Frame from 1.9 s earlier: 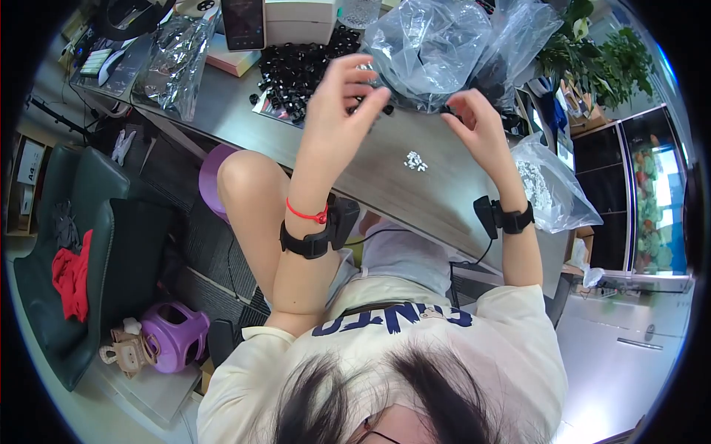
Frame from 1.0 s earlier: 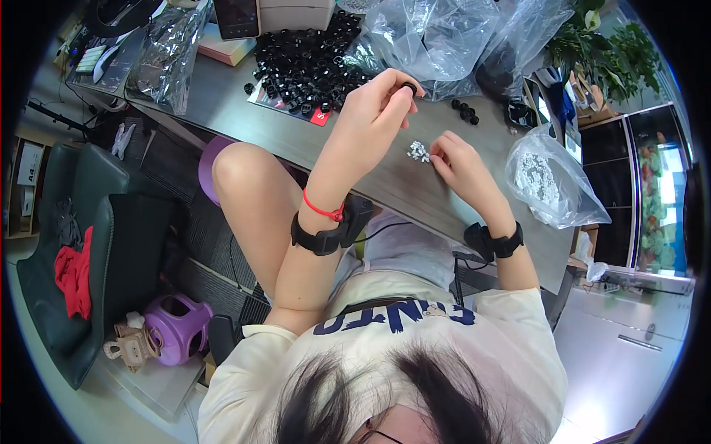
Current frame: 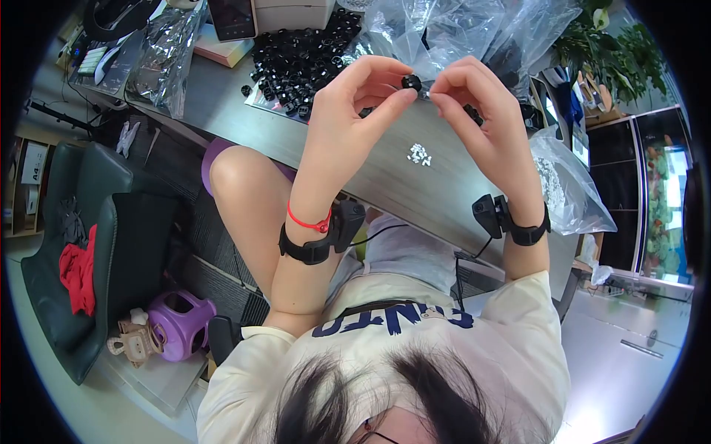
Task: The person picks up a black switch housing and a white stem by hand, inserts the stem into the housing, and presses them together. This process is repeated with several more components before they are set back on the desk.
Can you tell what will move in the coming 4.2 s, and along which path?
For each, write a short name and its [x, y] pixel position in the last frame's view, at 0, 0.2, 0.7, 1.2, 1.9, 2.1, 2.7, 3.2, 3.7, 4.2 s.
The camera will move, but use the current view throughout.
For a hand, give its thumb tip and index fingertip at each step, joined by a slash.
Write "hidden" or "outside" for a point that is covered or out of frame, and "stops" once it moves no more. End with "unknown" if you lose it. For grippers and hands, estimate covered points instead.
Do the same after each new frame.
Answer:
black switch housing: [411, 82] [389, 70] [384, 72] [382, 76] [383, 81] [383, 80] [379, 70] [385, 86] [385, 92] [423, 123]
small white stem: [429, 93] [408, 74] [393, 70] [390, 77] [386, 74] [385, 73] [382, 71] hidden hidden hidden
small white stem: hidden hidden hidden hidden hidden hidden hidden [428, 158] [443, 154] [442, 127]
left hand: [406, 95]/[407, 74] [390, 82]/[388, 65] [387, 87]/[387, 67] [381, 91]/[383, 69] [378, 94]/[385, 70] [381, 94]/[388, 69] [382, 85]/[381, 65] [389, 99]/[388, 80] [387, 103]/[389, 85] [436, 132]/[433, 121]
right hand: [440, 100]/[438, 91] [417, 81]/[415, 72] [408, 75]/[405, 64] [406, 82]/[401, 72] [398, 83]/[406, 73] [393, 86]/[404, 75] [433, 144]/[435, 139] [434, 159]/[435, 154] [449, 155]/[452, 151] [448, 132]/[451, 125]

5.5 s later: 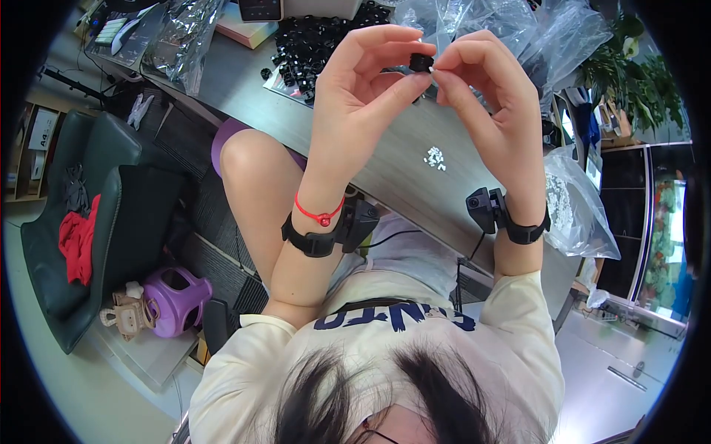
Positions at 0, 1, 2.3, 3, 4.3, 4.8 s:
black switch housing: [421, 62] [430, 86] hidden hidden hidden hidden
black switch housing: hidden hidden [484, 110] [408, 82] [399, 65] [400, 65]
small white stem: [431, 69] [440, 91] hidden hidden hidden hidden
left hand: [423, 80]/[414, 36] [422, 100]/[422, 47] [381, 80]/[377, 54] [422, 83]/[418, 71] [410, 77]/[408, 56] [411, 76]/[408, 55]
right hand: [442, 79]/[442, 66] [448, 99]/[452, 89] [479, 115]/[485, 105] [432, 99]/[432, 89] [430, 114]/[431, 108] [430, 114]/[431, 109]

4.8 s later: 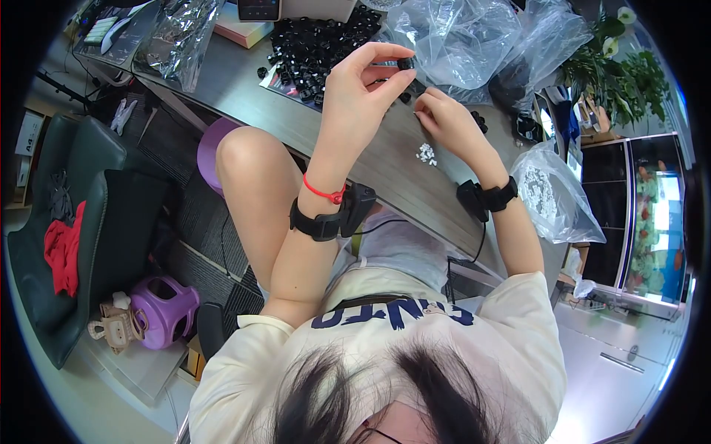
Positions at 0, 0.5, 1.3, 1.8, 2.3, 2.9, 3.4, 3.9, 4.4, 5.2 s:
black switch housing: [405, 63] [404, 63] [414, 65] [422, 71] [427, 79] [433, 105] [422, 76] stops
small white stem: [416, 112] [415, 112] [442, 88] [432, 74] [434, 83] hidden hidden hidden hidden [421, 74]
left hand: [411, 74]/[409, 56] [408, 75]/[406, 54] [419, 79]/[416, 57] [423, 86]/[422, 61] [424, 92]/[426, 69] [425, 120]/[434, 96] [426, 96]/[427, 72] [425, 94]/[430, 71] stops
right hand: [422, 112]/[422, 108] [420, 113]/[420, 108] [440, 98]/[438, 96] [434, 83]/[434, 76] [436, 91]/[438, 83] [440, 114]/[445, 103] [446, 152]/[447, 149] [435, 153]/[436, 150] [442, 146]/[445, 143] [447, 144]/[446, 140]

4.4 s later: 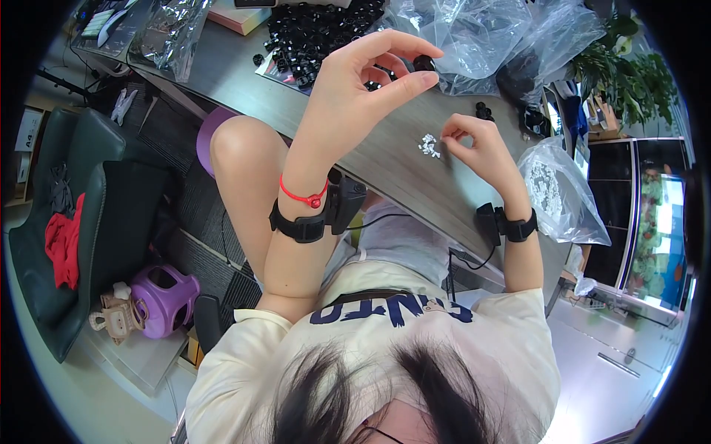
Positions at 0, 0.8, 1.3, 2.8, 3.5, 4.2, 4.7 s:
black switch housing: [423, 63] [423, 63] [424, 64] [411, 57] stops
small white stem: hidden hidden [441, 131] [444, 53] [432, 53] stops
left hand: [427, 82]/[431, 58] [427, 76]/[429, 55] [425, 77]/[430, 56] [425, 62]/[425, 51] [419, 60]/[423, 48] stops
right hand: [446, 138]/[449, 134] [452, 135]/[451, 131] [450, 129]/[448, 127] [448, 59]/[451, 50] [442, 60]/[441, 51] stops

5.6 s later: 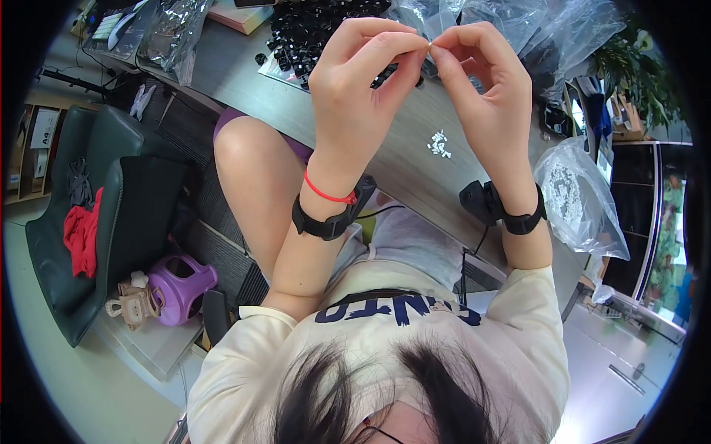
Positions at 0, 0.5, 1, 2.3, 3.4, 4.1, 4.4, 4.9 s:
black switch housing: [407, 51] [410, 50] [420, 42] hidden [424, 45] hidden hidden hidden
black switch housing: hidden hidden hidden hidden hidden hidden [497, 107] [476, 100]
right hand: [438, 53]/[436, 43] [443, 53]/[442, 42] [448, 59]/[453, 49] [449, 63]/[454, 49] [449, 60]/[456, 44] [435, 35]/[434, 27] [500, 112]/[500, 101] [478, 112]/[478, 95]

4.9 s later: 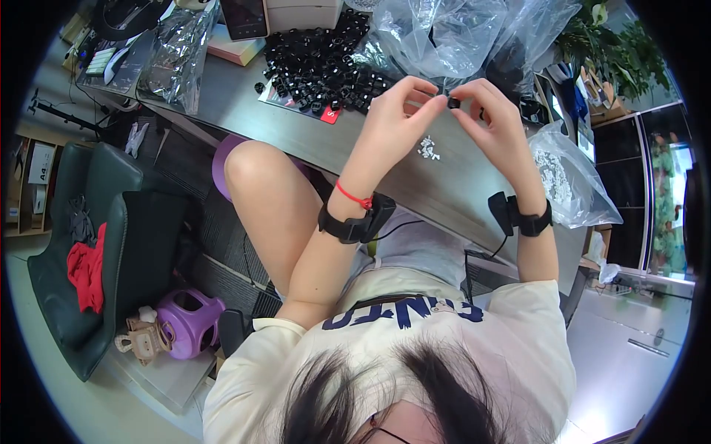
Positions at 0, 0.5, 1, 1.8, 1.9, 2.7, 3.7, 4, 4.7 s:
black switch housing: [453, 102] [438, 90] [419, 77] [407, 70] hidden hidden [392, 72] [392, 74] [385, 79]
small white stem: hidden hidden [436, 155] [441, 147] [443, 146] [420, 64] [416, 65] [412, 66] [403, 70]
left hand: [438, 101]/[434, 95] [439, 100]/[438, 95] [413, 71]/[416, 70] [416, 73]/[412, 67] [415, 73]/[408, 68] [410, 72]/[409, 60] [406, 71]/[403, 63] [403, 72]/[402, 64] [396, 76]/[397, 68]
right hand: [457, 112]/[454, 98] [449, 125]/[450, 111] [442, 158]/[444, 153] [446, 148]/[449, 143] [446, 145]/[449, 142] [428, 70]/[426, 67] [425, 68]/[425, 57] [421, 71]/[422, 62] [413, 72]/[412, 65]

